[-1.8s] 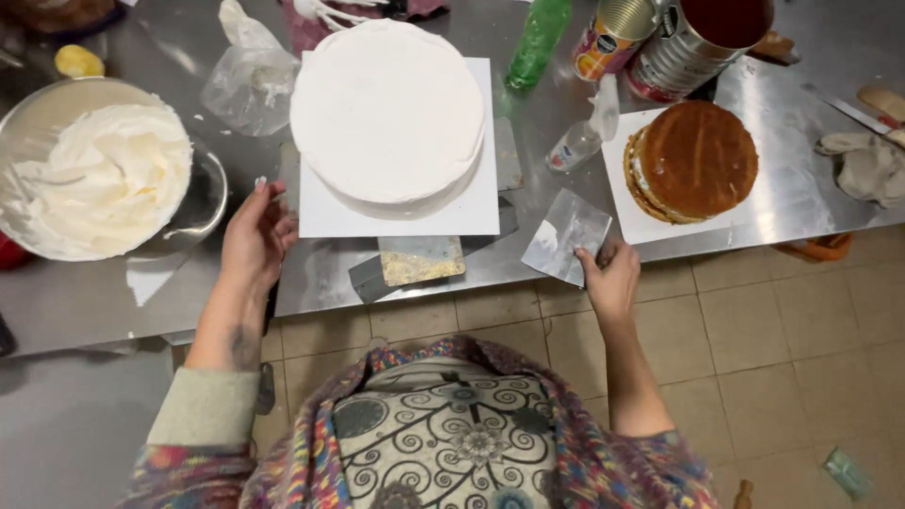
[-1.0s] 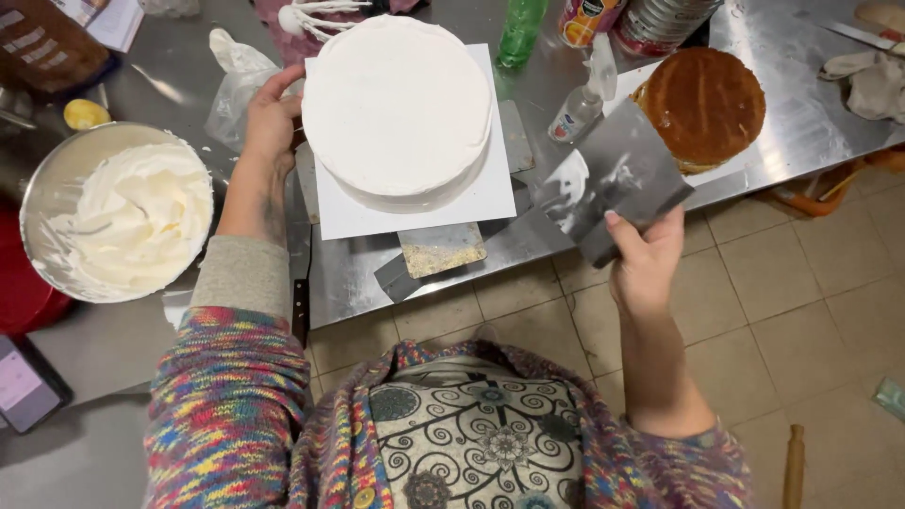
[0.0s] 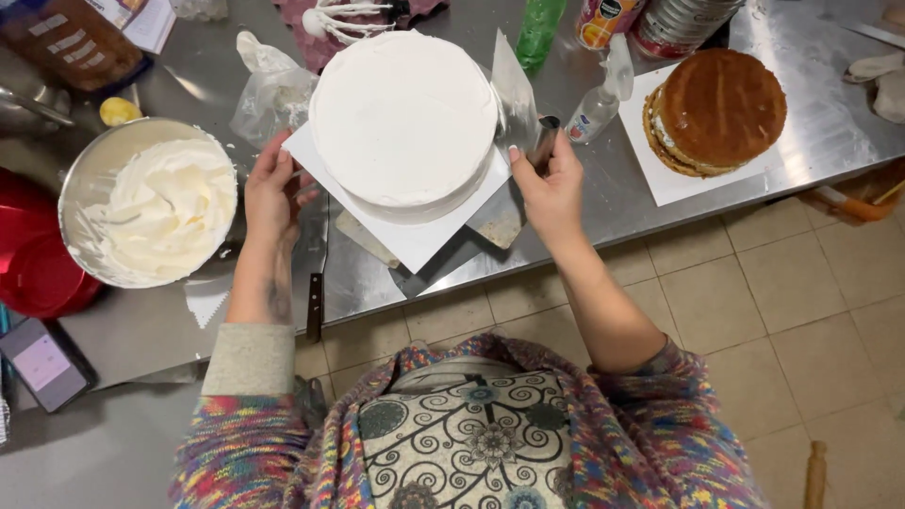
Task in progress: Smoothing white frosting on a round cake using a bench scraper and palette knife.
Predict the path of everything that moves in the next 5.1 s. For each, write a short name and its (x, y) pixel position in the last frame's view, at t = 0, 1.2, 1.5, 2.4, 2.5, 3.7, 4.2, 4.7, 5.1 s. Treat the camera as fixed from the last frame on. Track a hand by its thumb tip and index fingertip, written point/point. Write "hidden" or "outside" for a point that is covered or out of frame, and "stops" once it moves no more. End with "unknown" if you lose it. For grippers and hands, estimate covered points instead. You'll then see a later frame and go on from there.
metal bench scraper: (520, 102) (581, 133) (590, 134) (536, 116) (530, 116) (576, 123) (553, 127) (543, 138) (536, 145)
white frosted cake on square board: (403, 127) (469, 130) (478, 127) (428, 100) (423, 105) (467, 87) (446, 91) (439, 99) (430, 105)
metal cake turntable: (488, 223) (388, 227) (417, 243) (481, 227) (490, 220) (389, 200) (485, 222) (408, 215) (427, 223)
left hand: (285, 152)/(290, 133) (315, 199)/(332, 186) (333, 70)/(339, 49) (417, 317)/(428, 285) (418, 327)/(435, 300) (304, 135)/(311, 117) (312, 81)/(306, 54) (301, 93)/(295, 75) (326, 139)/(333, 127)
right hand: (513, 152)/(525, 123) (562, 185)/(579, 147) (571, 185)/(590, 147) (523, 173)/(542, 133) (519, 173)/(535, 131) (556, 174)/(578, 134) (536, 178)/(557, 136) (531, 193)/(548, 153) (525, 199)/(540, 160)

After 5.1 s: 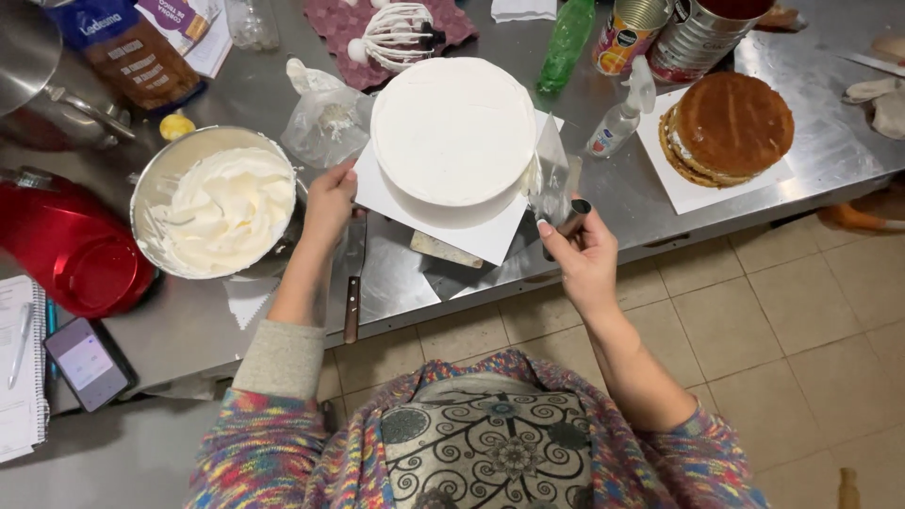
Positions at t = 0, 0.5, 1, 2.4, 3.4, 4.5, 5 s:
metal bench scraper: (554, 178) (574, 184) (605, 179) (579, 147) (622, 193) (447, 288) (249, 281)
white frosted cake on square board: (452, 140) (467, 146) (505, 142) (486, 114) (485, 161) (493, 139) (493, 139)
metal cake turntable: (447, 250) (527, 229) (420, 226) (502, 235) (552, 234) (359, 228) (359, 228)
left hand: (353, 171)/(359, 160) (432, 284)/(434, 271) (444, 303)/(458, 286) (395, 210)/(386, 192) (470, 316)/(480, 300) (379, 353)/(389, 324) (252, 395)/(267, 374)
right hand: (545, 228)/(558, 192) (560, 235)/(577, 195) (588, 228)/(603, 197) (562, 198)/(582, 158) (614, 238)/(622, 224) (483, 333)/(468, 297) (288, 307)/(240, 291)

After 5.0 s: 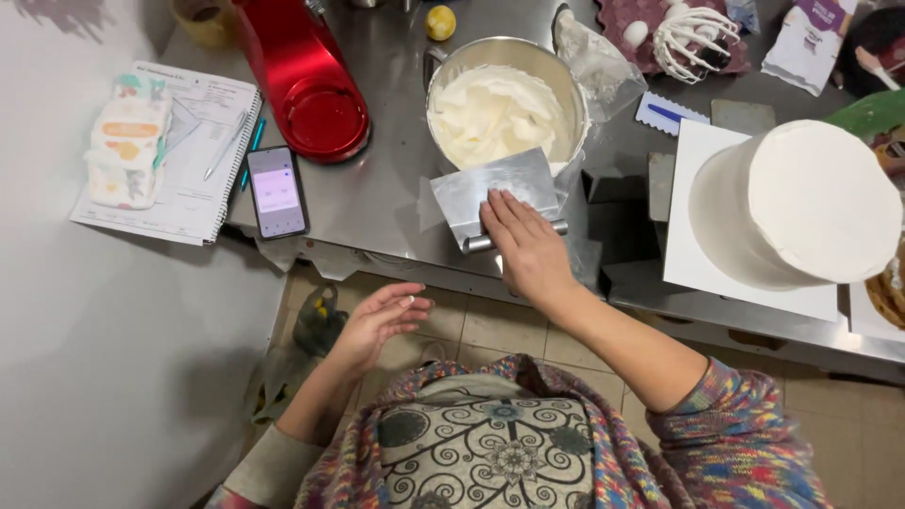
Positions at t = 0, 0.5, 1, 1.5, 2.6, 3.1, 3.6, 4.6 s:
metal bench scraper: (496, 197) (428, 275) outside outside (886, 219) (878, 204) (821, 203) (821, 202)
metal cake turntable: (659, 187) (659, 187) (659, 187) (659, 187) (659, 187) (703, 173) (702, 169) (699, 167)
left hand: (403, 296)/(418, 284) (345, 259)/(357, 246) (551, 294)/(567, 292) (812, 374)/(791, 401) (648, 215)/(648, 216) (646, 217)/(647, 216) (644, 215)/(647, 214) (637, 212)/(638, 212)
right hand: (510, 239)/(488, 202) (484, 323)/(466, 286) outside outside outside outside (870, 166)/outside (872, 163)/outside

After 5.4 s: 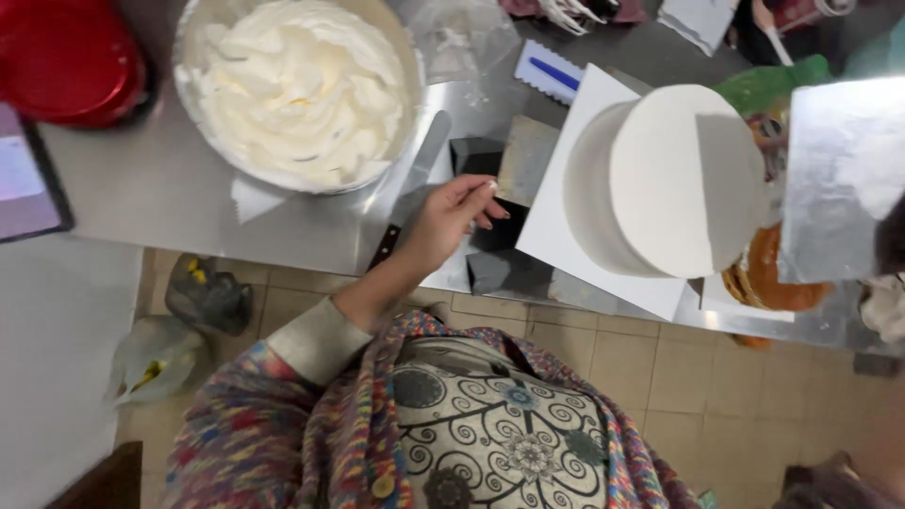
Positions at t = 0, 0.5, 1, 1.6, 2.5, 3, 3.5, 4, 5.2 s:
metal bench scraper: (844, 181) (491, 101) (471, 155) (497, 264) (737, 166) (684, 134) (769, 155) hidden (479, 271)
white frosted cake on square board: (665, 184) (665, 184) (665, 184) (665, 184) (660, 138) (682, 152) stops
metal cake turntable: (525, 163) (562, 169) (562, 169) (562, 169) (573, 231) (578, 239) (583, 248) (581, 255) (581, 255)
left hand: (486, 194)/(495, 187) (454, 213)/(453, 192) (422, 221)/(434, 196) (472, 224)/(484, 193) (537, 248)/(556, 220) (541, 270)/(563, 231) (543, 274)/(567, 239) (457, 253)/(476, 228) (401, 232)/(419, 208)
right hand: (837, 135)/(834, 114) (538, 90)/(530, 87) (497, 142)/(508, 134) (522, 235)/(509, 235) (792, 135)/(823, 97) (735, 93)/(760, 56) (819, 123)/(851, 93) unknown

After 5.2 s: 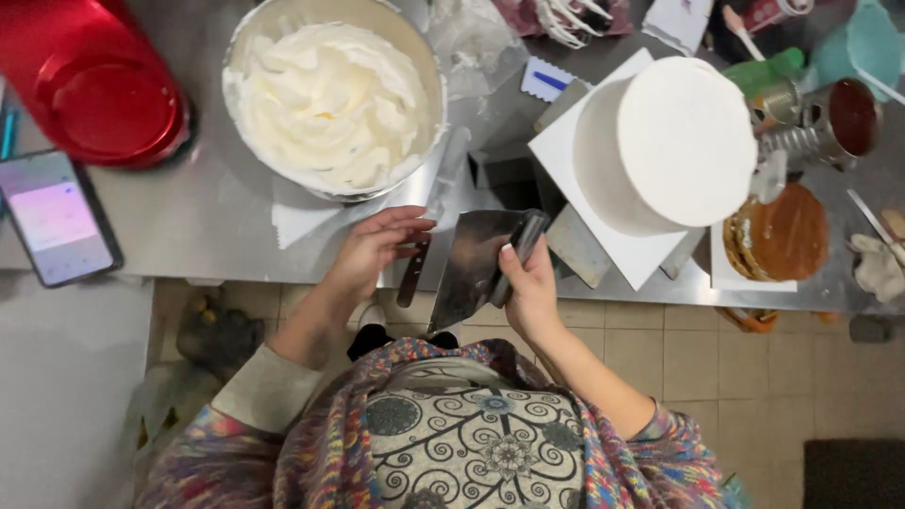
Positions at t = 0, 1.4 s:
metal bench scraper: (482, 264) (670, 160)
white frosted cake on square board: (667, 147) (596, 147)
metal cake turntable: (577, 246) (527, 215)
left hand: (405, 231)/(421, 209) (512, 240)/(523, 227)
right hand: (510, 246)/(510, 232) (726, 118)/(752, 94)

